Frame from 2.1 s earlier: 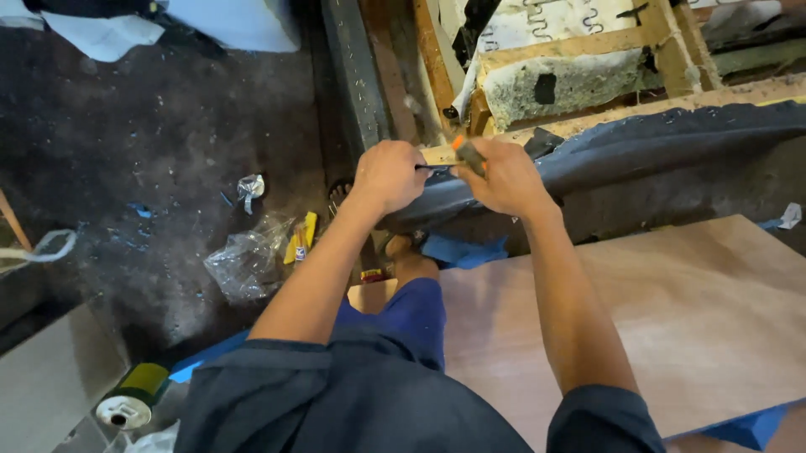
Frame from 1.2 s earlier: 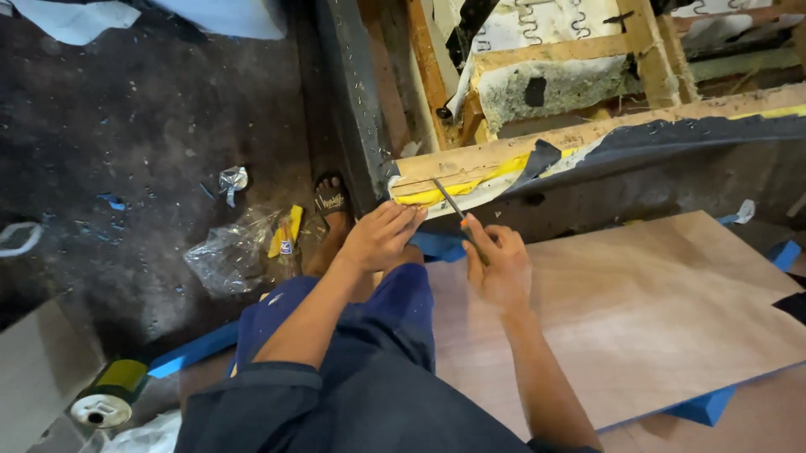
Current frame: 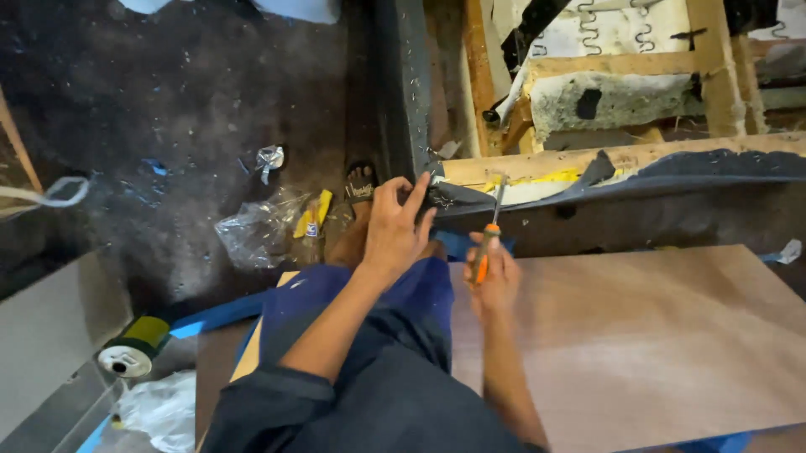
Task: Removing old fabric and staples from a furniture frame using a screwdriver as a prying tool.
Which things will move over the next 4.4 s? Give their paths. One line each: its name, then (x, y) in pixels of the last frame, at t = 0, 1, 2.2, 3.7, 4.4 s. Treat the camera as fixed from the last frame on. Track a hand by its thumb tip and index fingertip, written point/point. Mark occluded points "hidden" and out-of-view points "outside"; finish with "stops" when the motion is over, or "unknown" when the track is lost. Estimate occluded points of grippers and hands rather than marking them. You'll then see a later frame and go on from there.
orange and grey screwdriver: (491, 232) (470, 205) (471, 206) (469, 236) (437, 242)
dark upholstery fabric: (604, 186) (610, 172) (624, 174) (617, 197) (617, 197)
left hand: (430, 208)/(425, 175) (434, 202)/(436, 201) (430, 203)/(435, 199) (364, 227)/(368, 214) (397, 197)/(402, 204)
right hand: (493, 242)/(478, 234) (493, 243)/(469, 212) (482, 227)/(473, 205) (463, 249)/(473, 224) (439, 249)/(434, 239)

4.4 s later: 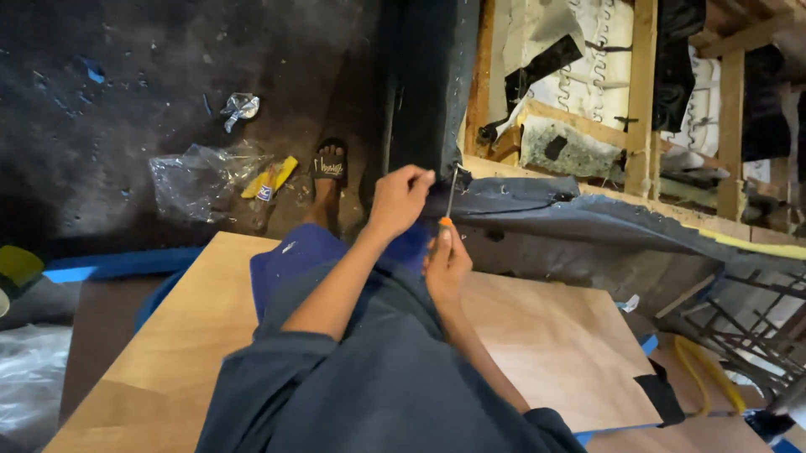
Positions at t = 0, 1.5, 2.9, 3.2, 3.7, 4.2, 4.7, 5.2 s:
orange and grey screwdriver: (446, 221) (492, 222) (472, 213) (461, 217) (459, 219) (497, 212) (491, 205) (472, 211)
left hand: (430, 172)/(429, 179) (445, 209)/(439, 213) (451, 203)/(436, 208) (448, 201)/(430, 209) (450, 201)/(432, 209) (443, 206)/(429, 213) (446, 205)/(436, 209) (450, 204)/(435, 207)
right hand: (448, 228)/(443, 218) (492, 243)/(494, 218) (473, 226)/(474, 206) (464, 228)/(466, 211) (468, 218)/(453, 242) (505, 226)/(508, 202) (501, 220)/(496, 199) (475, 229)/(475, 208)

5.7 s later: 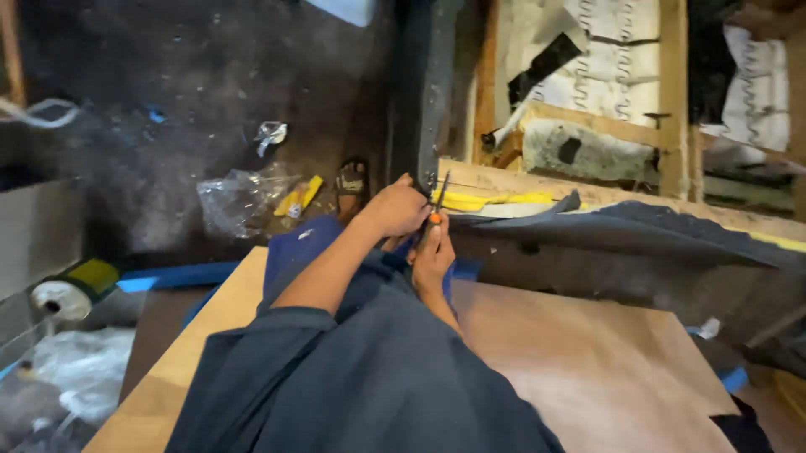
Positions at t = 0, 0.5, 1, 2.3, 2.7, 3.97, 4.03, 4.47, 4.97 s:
orange and grey screwdriver: (436, 216) (454, 215) (460, 212) (462, 211) (454, 211) (582, 206) (563, 188) (556, 172) (554, 169)
wooden sofa frame: (623, 126) (623, 126) (623, 126) (623, 126) (623, 126) (733, 110) (733, 89) (742, 57) (740, 48)
dark upholstery fabric: (598, 226) (605, 219) (617, 217) (606, 218) (596, 217) stops
left hand: (430, 206)/(421, 207) (438, 204)/(426, 212) (439, 201)/(427, 212) (441, 204)/(420, 207) (374, 191)/(358, 206) unknown
right hand: (440, 225)/(438, 209) (461, 232)/(459, 209) (470, 236)/(462, 212) (471, 238)/(454, 213) (454, 220)/(463, 211) (568, 193)/(552, 187) (549, 174)/(536, 180) (533, 158)/(520, 175) (540, 161)/(506, 171)

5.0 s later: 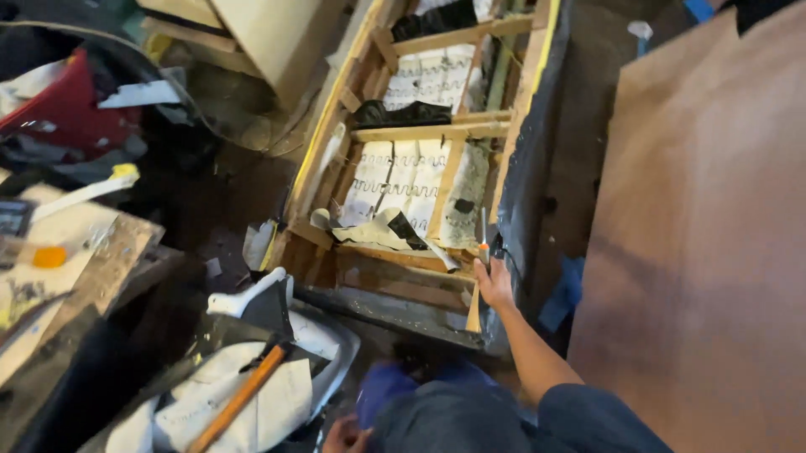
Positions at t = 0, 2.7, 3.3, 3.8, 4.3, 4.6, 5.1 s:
orange and grey screwdriver: (484, 248) (504, 142) (513, 120) (426, 279) (386, 347) (404, 365) (451, 377)
wooden sofa frame: (422, 145) (410, 42) (389, 95) (298, 215) (298, 215) (298, 215) (329, 224)
right hand: (478, 259)/(483, 279) (495, 151)/(509, 154) (501, 136)/(511, 127) (432, 284)/(417, 300) (381, 360)/(392, 357) (403, 376)/(410, 376) (448, 384)/(458, 375)

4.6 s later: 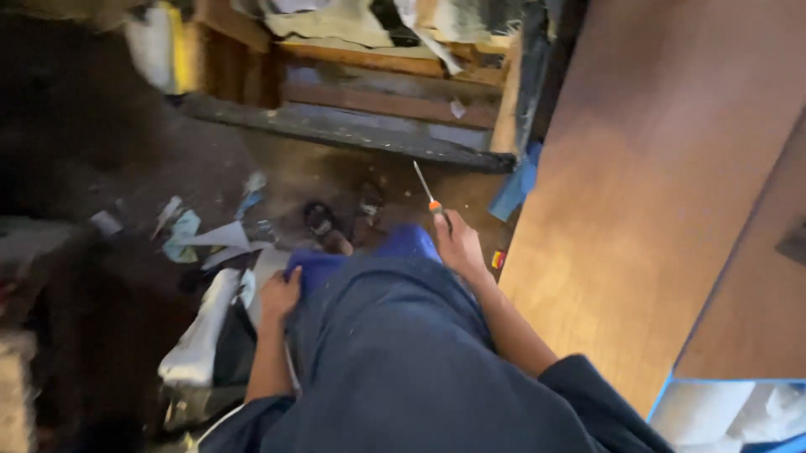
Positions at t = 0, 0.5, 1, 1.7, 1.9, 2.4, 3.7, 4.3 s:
orange and grey screwdriver: (435, 206) (496, 215) (517, 169) (510, 128) (506, 128) (508, 149) (522, 169) (517, 169)
wooden sofa frame: (365, 63) (364, 71) (388, 96) (383, 76) (383, 76) (368, 58) (383, 91) (385, 90)
left hand: (300, 265)/(288, 275) (357, 123)/(348, 130) (363, 110)/(354, 139) (360, 127)/(355, 144) (361, 127)/(357, 142) (363, 119)/(354, 135) stops
right hand: (438, 219)/(440, 216) (495, 224)/(502, 212) (528, 180)/(527, 170) (522, 125)/(516, 131) (518, 126)/(509, 130) (517, 161)/(506, 149) (532, 181)/(521, 166) (522, 177)/(517, 165)

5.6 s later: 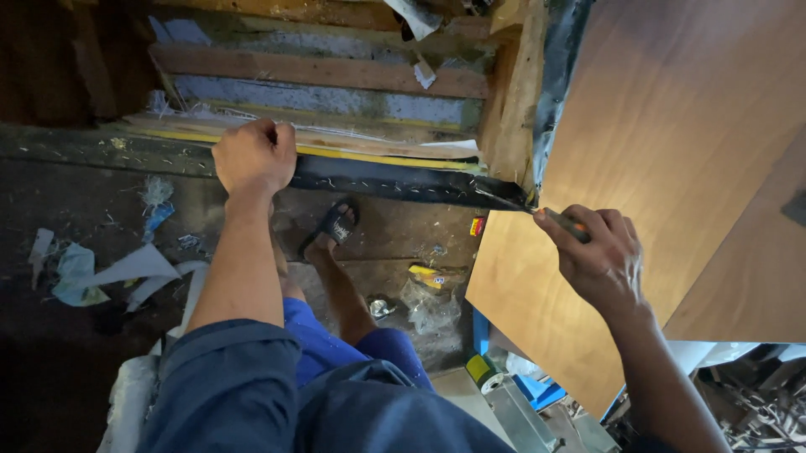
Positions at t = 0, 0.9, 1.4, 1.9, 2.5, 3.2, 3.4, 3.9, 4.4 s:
orange and grey screwdriver: (539, 215) (498, 237) (475, 226) (519, 232) (522, 227) (514, 231) (510, 230) (538, 252) (550, 247)
wooden sofa frame: (309, 88) (325, 85) (317, 83) (315, 79) (316, 79) (318, 76) (322, 76) (326, 81) (326, 83)
right hand: (565, 227)/(541, 220) (510, 242)/(498, 237) (480, 233)/(469, 234) (519, 244)/(530, 227) (520, 239)/(529, 221) (516, 236)/(515, 238) (513, 224)/(511, 250) (535, 262)/(548, 249) (555, 261)/(559, 242)

